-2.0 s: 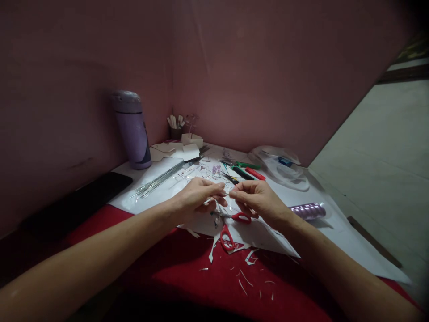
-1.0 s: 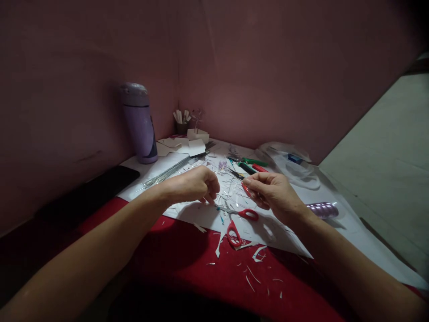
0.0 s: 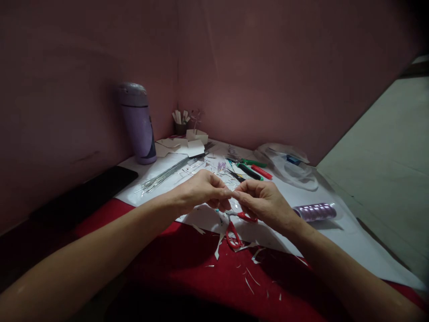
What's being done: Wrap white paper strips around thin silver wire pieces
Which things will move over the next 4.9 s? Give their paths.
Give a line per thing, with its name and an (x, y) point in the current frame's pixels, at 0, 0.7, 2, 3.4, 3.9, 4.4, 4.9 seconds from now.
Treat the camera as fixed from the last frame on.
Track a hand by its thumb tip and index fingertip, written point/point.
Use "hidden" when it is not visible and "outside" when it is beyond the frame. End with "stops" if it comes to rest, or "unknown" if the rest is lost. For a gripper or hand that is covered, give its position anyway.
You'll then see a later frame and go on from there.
thin silver wire piece: (232, 193) (232, 194) (217, 167) (209, 157) (227, 170) (224, 168) (227, 171)
small white paper strip: (231, 192) (231, 194) (216, 166) (207, 155) (225, 169) (222, 167) (225, 170)
light purple thread strand: hidden hidden (232, 192) (226, 162) (241, 152) (243, 158) (284, 157)
left hand: (238, 193)/(233, 202) (236, 195)/(232, 202) (219, 167)/(220, 171) (209, 154)/(210, 157) (228, 169)/(231, 170) (225, 164)/(225, 166) (227, 166)/(227, 168)
right hand: (231, 191)/(238, 202) (231, 192)/(238, 201) (238, 193)/(235, 197) (232, 164)/(235, 164) (243, 151)/(248, 148) (245, 150)/(245, 167) (292, 159)/(289, 164)

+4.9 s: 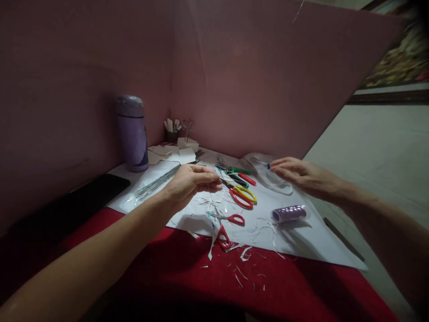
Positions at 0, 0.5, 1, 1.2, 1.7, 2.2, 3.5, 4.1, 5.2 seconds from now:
thin silver wire piece: (220, 180) (223, 184) (223, 189) (224, 192) (218, 187) (223, 190) (225, 199) (222, 194) (221, 190)
small white paper strip: (218, 179) (223, 184) (222, 188) (223, 191) (216, 185) (221, 189) (224, 199) (221, 192) (220, 189)
light purple thread strand: (265, 168) (228, 185) (225, 190) (227, 193) (228, 196) (229, 196) hidden hidden (226, 202)
left hand: (220, 175)/(220, 177) (224, 186)/(225, 189) (224, 187)/(224, 190) (224, 188)/(225, 191) (218, 184)/(217, 187) (224, 187)/(223, 191) (224, 201)/(226, 204) (223, 193)/(222, 197) (219, 191)/(223, 193)
right hand: (271, 169)/(270, 174) (233, 168)/(214, 187) (224, 192)/(226, 194) (228, 192)/(229, 198) (231, 198)/(232, 205) (233, 197)/(233, 205) (232, 203)/(229, 205) (232, 206)/(229, 202) (230, 206)/(226, 209)

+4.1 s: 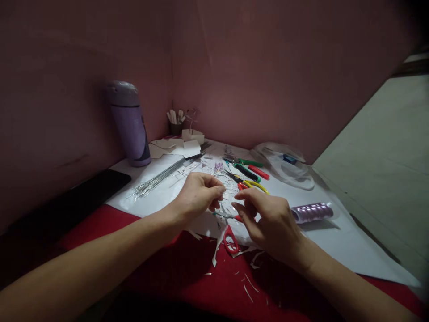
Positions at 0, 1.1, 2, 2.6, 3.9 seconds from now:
small white paper strip: (226, 189) (225, 185) (232, 195) stops
left hand: (228, 190)/(228, 195) (224, 187)/(229, 190) (233, 197)/(235, 200) (232, 198)/(233, 202) (232, 194)/(237, 200)

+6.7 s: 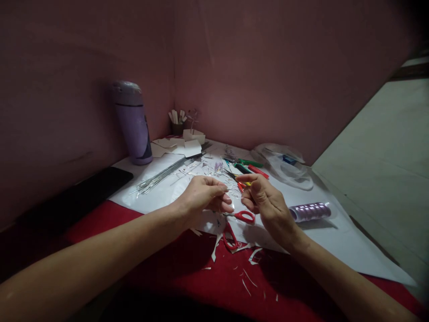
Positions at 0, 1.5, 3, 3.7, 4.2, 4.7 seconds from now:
thin silver wire piece: (232, 190) (234, 197) (238, 200) (237, 197) (235, 194) (228, 184)
small white paper strip: (229, 189) (233, 196) (237, 199) (236, 197) (233, 193) (227, 183)
light purple thread strand: hidden hidden (241, 201) (242, 197) (240, 195) (233, 193)
left hand: (227, 188)/(228, 192) (233, 196)/(234, 200) (239, 201)/(235, 203) (238, 198)/(235, 201) (235, 192)/(233, 195) (228, 184)/(228, 186)
right hand: (253, 180)/(238, 182) (238, 199)/(239, 205) (241, 199)/(249, 204) (244, 197)/(251, 199) (241, 194)/(248, 198) (235, 192)/(238, 198)

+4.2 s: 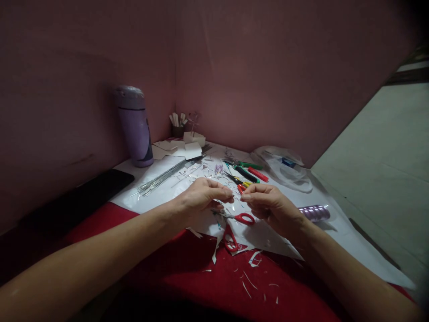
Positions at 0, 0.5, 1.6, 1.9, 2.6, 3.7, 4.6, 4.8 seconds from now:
thin silver wire piece: (235, 196) (229, 187) (229, 185) (232, 192) (231, 184) (230, 182) (232, 184) (229, 179)
small white paper strip: (233, 195) (227, 186) (228, 185) (231, 191) (229, 183) (228, 182) (229, 183) (227, 178)
light purple thread strand: (240, 198) (233, 196) (233, 197) (240, 179) (236, 195) (233, 178) (235, 176) (233, 185)
left hand: (236, 194)/(233, 197) (228, 186)/(229, 189) (227, 184)/(228, 188) (231, 190)/(232, 194) (227, 182)/(229, 187) (226, 181)/(228, 187) (226, 183)/(228, 189) (225, 177)/(225, 182)
right hand: (242, 196)/(248, 200) (236, 195)/(238, 200) (234, 198)/(235, 203) (242, 179)/(243, 183) (239, 195)/(239, 200) (237, 181)/(234, 186) (239, 177)/(237, 183) (235, 185)/(235, 192)

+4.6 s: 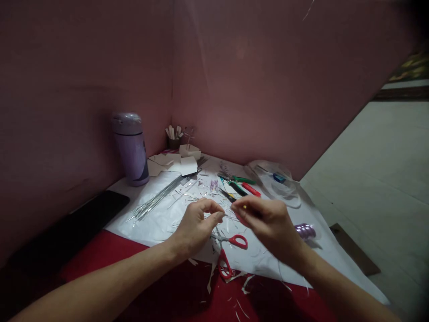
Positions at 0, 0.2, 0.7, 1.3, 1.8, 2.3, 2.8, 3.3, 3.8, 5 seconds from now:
thin silver wire piece: (228, 215) (225, 210) (223, 210) stops
small white paper strip: (225, 214) (223, 209) (221, 210) stops
light purple thread strand: (231, 207) (229, 215) (225, 219) (220, 225) (218, 230) (219, 229) (220, 228) (220, 228) (221, 227) (217, 225)
left hand: (222, 214)/(224, 220) (221, 208)/(222, 213) (220, 209)/(221, 214) (218, 209)/(219, 214) stops
right hand: (234, 211)/(232, 216) (231, 215)/(230, 219) (226, 218)/(226, 223) (224, 228)/(221, 232) (222, 231)/(221, 239) (223, 232)/(220, 238) (224, 232)/(221, 235) (225, 230)/(223, 236) (225, 231)/(221, 236) (221, 231)/(217, 235)

